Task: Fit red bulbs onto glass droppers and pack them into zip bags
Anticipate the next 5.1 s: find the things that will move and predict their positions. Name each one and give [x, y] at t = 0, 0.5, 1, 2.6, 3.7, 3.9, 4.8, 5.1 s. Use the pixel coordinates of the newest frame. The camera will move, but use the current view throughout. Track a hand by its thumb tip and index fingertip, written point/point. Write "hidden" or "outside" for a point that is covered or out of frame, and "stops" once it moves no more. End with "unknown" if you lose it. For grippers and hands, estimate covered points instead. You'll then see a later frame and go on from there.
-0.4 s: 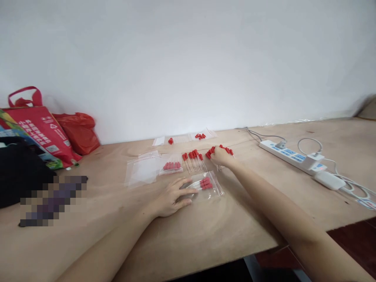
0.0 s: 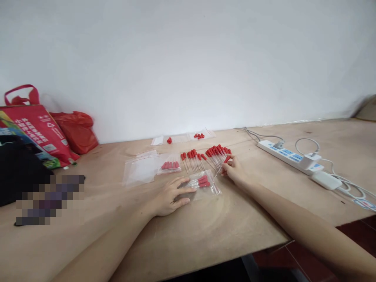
glass dropper with red bulb: [223, 165] [221, 170] [216, 174] [198, 179] hidden hidden hidden hidden
glass dropper with red bulb: [206, 161] [206, 161] [206, 161] [204, 159] [221, 173] [224, 172] hidden hidden
left hand: [188, 200]/[196, 192] [189, 200]/[196, 189] [189, 200]/[192, 181] [188, 203]/[195, 197] [189, 202]/[196, 186] [189, 202]/[196, 187] stops
right hand: [222, 165]/[226, 157] [218, 167]/[225, 163] [220, 169]/[223, 167] [205, 163]/[202, 156] [220, 171]/[225, 168] [223, 172]/[229, 168] [208, 188]/[212, 187] [209, 183]/[214, 184]

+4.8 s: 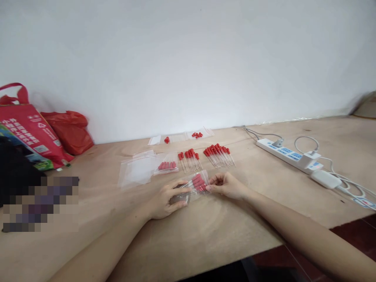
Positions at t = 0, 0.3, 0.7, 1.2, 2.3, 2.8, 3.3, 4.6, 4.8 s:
clear zip bag: [192, 187] [193, 187] [194, 190] [182, 195] [165, 164] stops
clear zip bag: hidden hidden hidden hidden hidden [139, 166] [162, 175] [195, 189] [195, 189]
glass dropper with red bulb: hidden hidden hidden hidden hidden hidden [199, 159] [222, 165] [218, 166]
left hand: [186, 203]/[194, 191] [185, 203]/[194, 191] [186, 206]/[192, 188] [183, 187]/[182, 172] [158, 162]/[163, 158] [143, 170]/[138, 165] [164, 174]/[167, 174] unknown
right hand: [206, 189]/[209, 188] [206, 184]/[212, 185] [206, 180]/[209, 176] [194, 179]/[199, 179] [215, 171]/[213, 164] [201, 165]/[204, 160] [200, 163]/[200, 160] [223, 163]/[228, 156] [217, 166]/[224, 159]

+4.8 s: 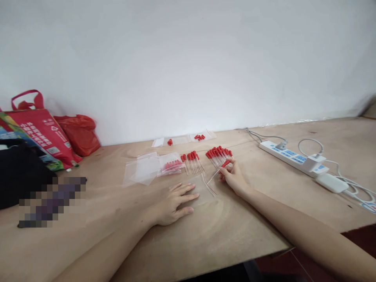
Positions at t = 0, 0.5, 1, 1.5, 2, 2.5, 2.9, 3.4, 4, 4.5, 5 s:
glass dropper with red bulb: [220, 168] [222, 169] [207, 183] [209, 186] [206, 194] [204, 196] stops
glass dropper with red bulb: hidden hidden hidden hidden hidden hidden [210, 157] [222, 169] [205, 191] [203, 196] [203, 195]
right hand: [219, 168]/[226, 161] [221, 168]/[227, 160] [210, 182]/[216, 177] [214, 186]/[217, 181] [215, 179]/[218, 192] [215, 160]/[215, 158] [211, 158]/[211, 153] [220, 167]/[226, 163] [210, 188]/[212, 192] [214, 196]/[213, 196] [225, 156]/[225, 155]

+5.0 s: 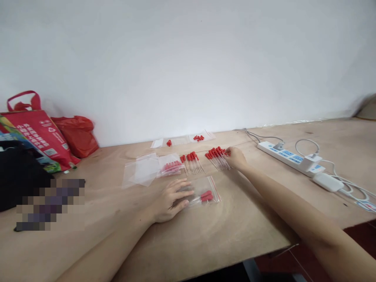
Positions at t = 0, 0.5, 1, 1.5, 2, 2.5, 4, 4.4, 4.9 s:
glass dropper with red bulb: [229, 154] [226, 151] [224, 170] [225, 169] [206, 183] [203, 192] hidden hidden hidden
glass dropper with red bulb: hidden hidden hidden hidden hidden hidden [219, 170] [205, 185] [199, 188]
left hand: [187, 202]/[196, 196] [192, 211]/[198, 198] [190, 206]/[197, 194] stops
right hand: [224, 156]/[224, 156] [221, 153]/[222, 151] [221, 169]/[227, 157] [223, 168]/[228, 158] [209, 182]/[211, 178] [210, 179]/[216, 187] [215, 170]/[218, 163] [206, 183]/[211, 179] [221, 158]/[221, 155]

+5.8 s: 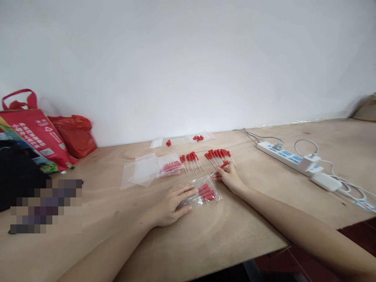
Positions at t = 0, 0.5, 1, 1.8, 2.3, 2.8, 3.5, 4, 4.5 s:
clear zip bag: [200, 192] [199, 192] [198, 192] [198, 192] [200, 192] [200, 192] [203, 177] [247, 155] hidden
glass dropper with red bulb: [220, 168] [205, 181] [200, 185] hidden hidden hidden hidden hidden hidden
right hand: [216, 168]/[221, 161] [206, 179]/[210, 177] [203, 181]/[207, 179] [199, 181]/[207, 179] [204, 183]/[204, 178] [202, 182]/[207, 186] [211, 164]/[211, 168] [253, 155]/[251, 154] unknown

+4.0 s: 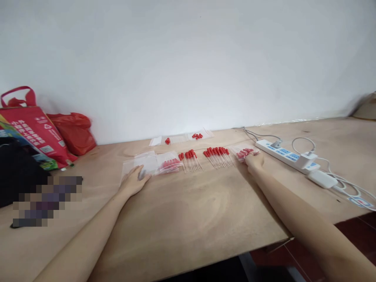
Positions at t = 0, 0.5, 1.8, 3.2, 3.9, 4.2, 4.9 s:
clear zip bag: [244, 153] hidden [236, 153] stops
clear zip bag: [139, 165] [138, 164] [199, 188] [200, 186] [202, 183] [201, 187] [199, 188]
glass dropper with red bulb: hidden hidden [225, 163] [209, 175] [202, 181] [200, 184] [200, 185]
left hand: [149, 173]/[144, 166] [141, 169]/[141, 170] [185, 200]/[190, 187] [188, 202]/[192, 184] [188, 202]/[193, 183] [188, 202]/[193, 185] [185, 194]/[191, 187]

